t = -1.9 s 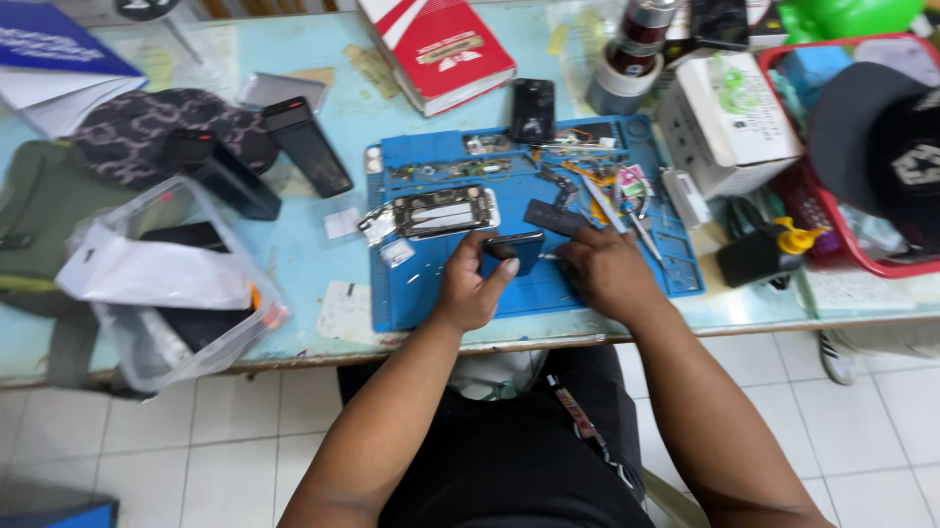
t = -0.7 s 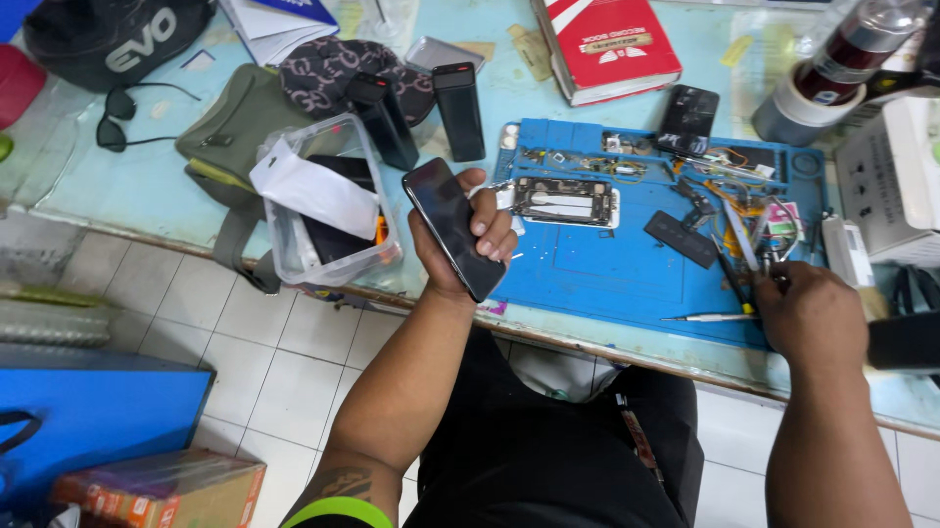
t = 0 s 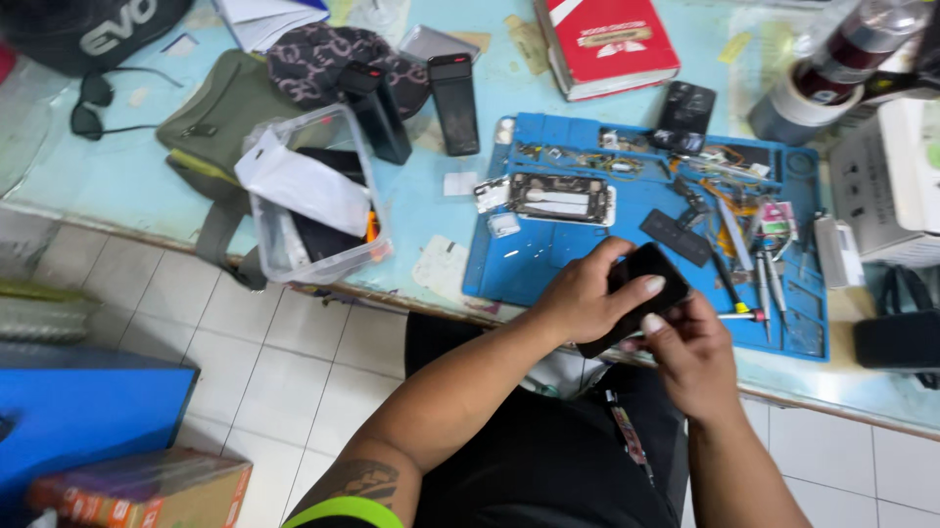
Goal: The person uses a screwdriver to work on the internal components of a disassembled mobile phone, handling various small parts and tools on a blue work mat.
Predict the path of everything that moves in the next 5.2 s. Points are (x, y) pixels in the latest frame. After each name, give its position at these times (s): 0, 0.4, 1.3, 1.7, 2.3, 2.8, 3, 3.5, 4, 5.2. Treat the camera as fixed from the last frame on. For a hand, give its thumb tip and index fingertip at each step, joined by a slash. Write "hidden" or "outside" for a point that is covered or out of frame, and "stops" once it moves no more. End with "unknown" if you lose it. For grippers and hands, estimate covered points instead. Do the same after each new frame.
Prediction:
black smartphone: (636, 298) (526, 290) (585, 297) (621, 298) (586, 308) (536, 337) (535, 339) (533, 334) (556, 325) (555, 318)
silver screwdriver with red cap: (736, 315) (752, 304) (782, 281) (767, 275) stops
black screwdriver with yellow cap: (726, 276) (726, 276) (726, 276) (726, 276) (726, 276) (726, 276) (726, 276) (726, 276) (726, 276) (686, 261)
left hand: (650, 286)/(634, 255) (517, 247)/(547, 244) (601, 350)/(586, 252) (633, 345)/(632, 247) (603, 355)/(597, 264) (555, 367)/(549, 292) (555, 373)/(549, 296) (553, 370)/(548, 290) (572, 366)/(573, 282) (573, 350)/(574, 280)
right hand: (651, 316)/(654, 284) (696, 324)/(681, 299) (783, 269)/(797, 270) (785, 286)/(794, 279) (635, 379)/(633, 365) (756, 294)/(755, 279) (755, 269)/(739, 261) (745, 282)/(734, 267) (735, 301)/(728, 289) (732, 292)/(718, 273)

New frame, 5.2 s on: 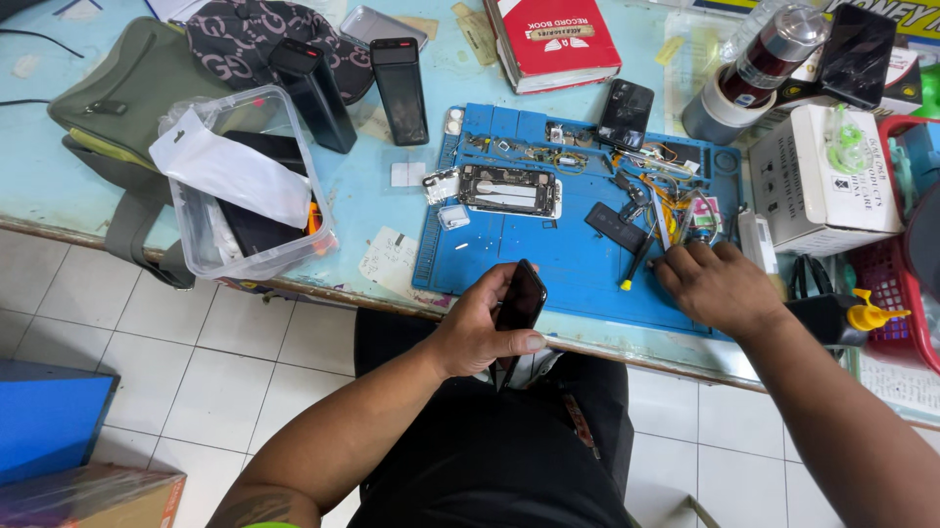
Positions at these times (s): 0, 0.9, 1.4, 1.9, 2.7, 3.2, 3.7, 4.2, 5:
black smartphone: (519, 311) (540, 323) (563, 328) (577, 286) (580, 276) (582, 274) (584, 275) (588, 278) (588, 282)
thin metal pry blade: hidden (663, 295) (621, 329) (621, 311) (619, 287) (614, 286) (614, 289) stops
left hand: (537, 343)/(537, 273) (546, 331)/(566, 287) (571, 336)/(604, 293) (595, 330)/(585, 243) (599, 304)/(583, 229) (598, 300)/(581, 227) (596, 299)/(586, 226) (594, 299)/(589, 238) (596, 305)/(586, 251)
right hand: (681, 284)/(668, 267) (693, 297)/(688, 290) (654, 338)/(642, 330) (638, 313)/(630, 303) (617, 297)/(621, 271) (612, 297)/(619, 270) (613, 298)/(620, 272) (614, 311)/(618, 280) (611, 304)/(616, 280)

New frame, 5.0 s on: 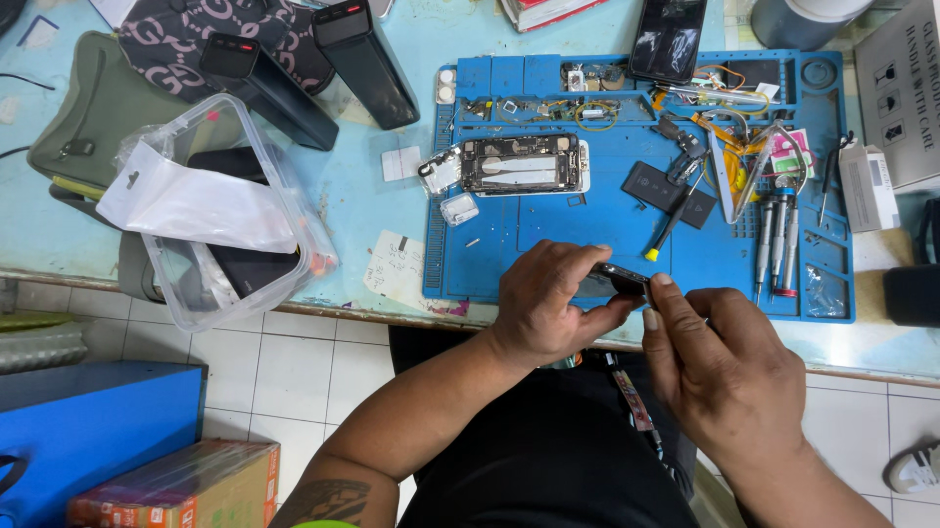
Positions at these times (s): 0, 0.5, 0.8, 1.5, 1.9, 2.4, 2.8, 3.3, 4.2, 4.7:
black smartphone: (618, 280) (625, 290) (625, 293) (623, 305) (614, 316) (613, 320) (608, 314) (609, 311) (603, 298) (599, 303)
thin metal pry blade: (649, 296) (656, 305) (655, 308) (654, 320) (648, 333) (647, 338) (644, 334) (641, 330) (624, 316) (618, 322)
left hand: (636, 301)/(607, 247) (636, 309)/(609, 251) (638, 314)/(608, 254) (639, 325)/(607, 265) (637, 333)/(602, 277) (635, 338)/(604, 282) (634, 345)/(606, 330) (636, 341)/(608, 329) (631, 324)/(603, 266) (636, 328)/(600, 277)
right hand: (651, 309)/(657, 278) (666, 321)/(660, 289) (667, 326)/(659, 296) (662, 334)/(650, 308) (660, 349)/(645, 328) (659, 353)/(645, 336) (660, 350)/(643, 325) (656, 344)/(638, 319) (625, 334)/(632, 299) (614, 343)/(623, 303)

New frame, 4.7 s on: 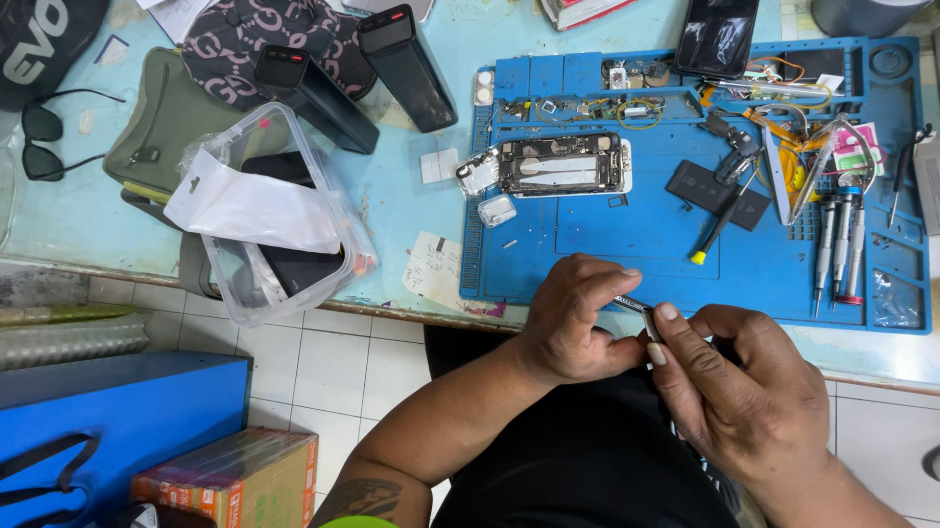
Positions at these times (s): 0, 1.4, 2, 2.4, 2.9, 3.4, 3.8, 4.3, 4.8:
left hand: (673, 333)/(634, 281) (669, 326)/(636, 295) (678, 342)/(632, 301) (674, 351)/(617, 313) (668, 351)/(620, 319) (669, 332)/(631, 279) (668, 321)/(629, 286) (666, 320)/(633, 291) (673, 322)/(637, 291)
right hand: (648, 348)/(658, 307) (643, 344)/(653, 307) (658, 353)/(652, 315) (663, 350)/(655, 319) (669, 348)/(655, 318) (642, 346)/(652, 310) stops

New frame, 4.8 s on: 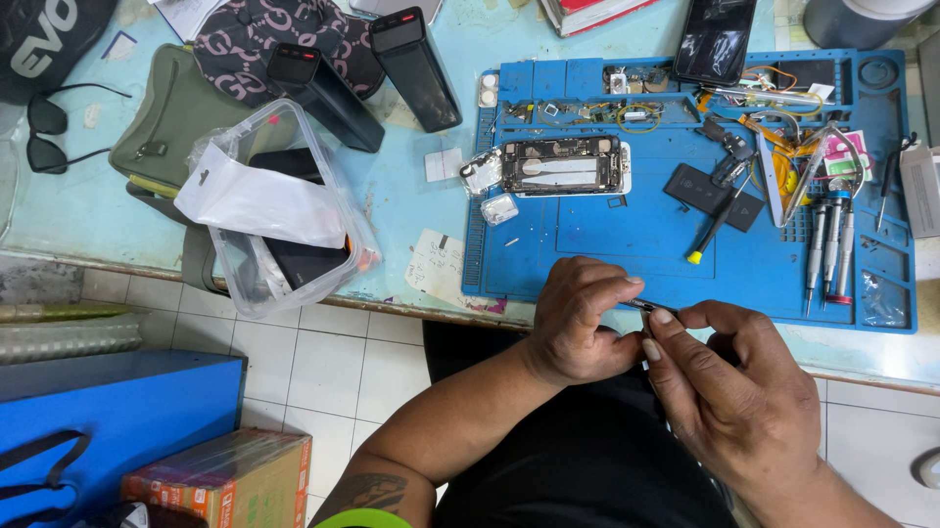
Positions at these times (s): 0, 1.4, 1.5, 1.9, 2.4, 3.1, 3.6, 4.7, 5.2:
black smartphone: (642, 307) (644, 311) (643, 311) (628, 302) (628, 304) (629, 305) (607, 287) (653, 263) (649, 269)
thin metal pry blade: (648, 324) (652, 329) (653, 329) (656, 326) (656, 327) (656, 326) (819, 294) (712, 292) (677, 289)
left hand: (673, 318)/(640, 286) (678, 330)/(642, 296) (681, 336)/(637, 301) (677, 341)/(627, 318) (675, 346)/(626, 318) (679, 344)/(630, 327) (649, 304)/(601, 290) (684, 274)/(639, 237) (686, 285)/(642, 246)
right hand: (646, 345)/(653, 313) (663, 344)/(660, 316) (664, 345)/(664, 320) (668, 343)/(661, 314) (671, 344)/(658, 318) (674, 340)/(657, 319) (844, 302)/(833, 287) (712, 306)/(722, 272) (686, 309)/(686, 272)

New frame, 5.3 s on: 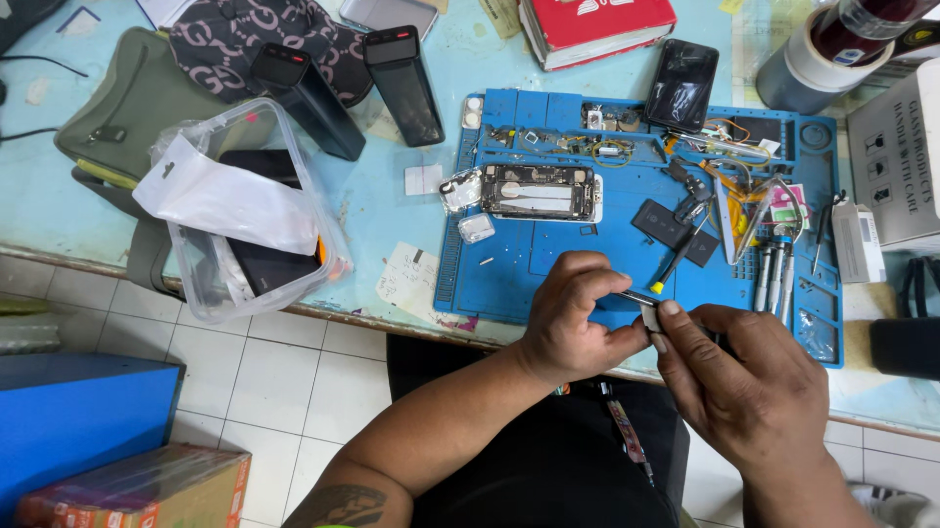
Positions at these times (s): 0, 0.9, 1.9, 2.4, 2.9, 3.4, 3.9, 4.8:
thin metal pry blade: (651, 318) (644, 321) (643, 325) (741, 328) (735, 348) (640, 322) (635, 324) (631, 322)
left hand: (656, 318)/(623, 279) (652, 313)/(625, 286) (651, 315)/(627, 284) (662, 308)/(626, 277) (654, 316)/(628, 284) (627, 320)/(625, 289) (616, 319)/(628, 296) (619, 316)/(626, 295)
right hand: (657, 336)/(662, 304) (650, 333)/(652, 305) (649, 340)/(653, 312) (768, 315)/(768, 300) (732, 359)/(742, 337) (661, 345)/(657, 308) (652, 344)/(650, 307) (650, 340)/(648, 306)

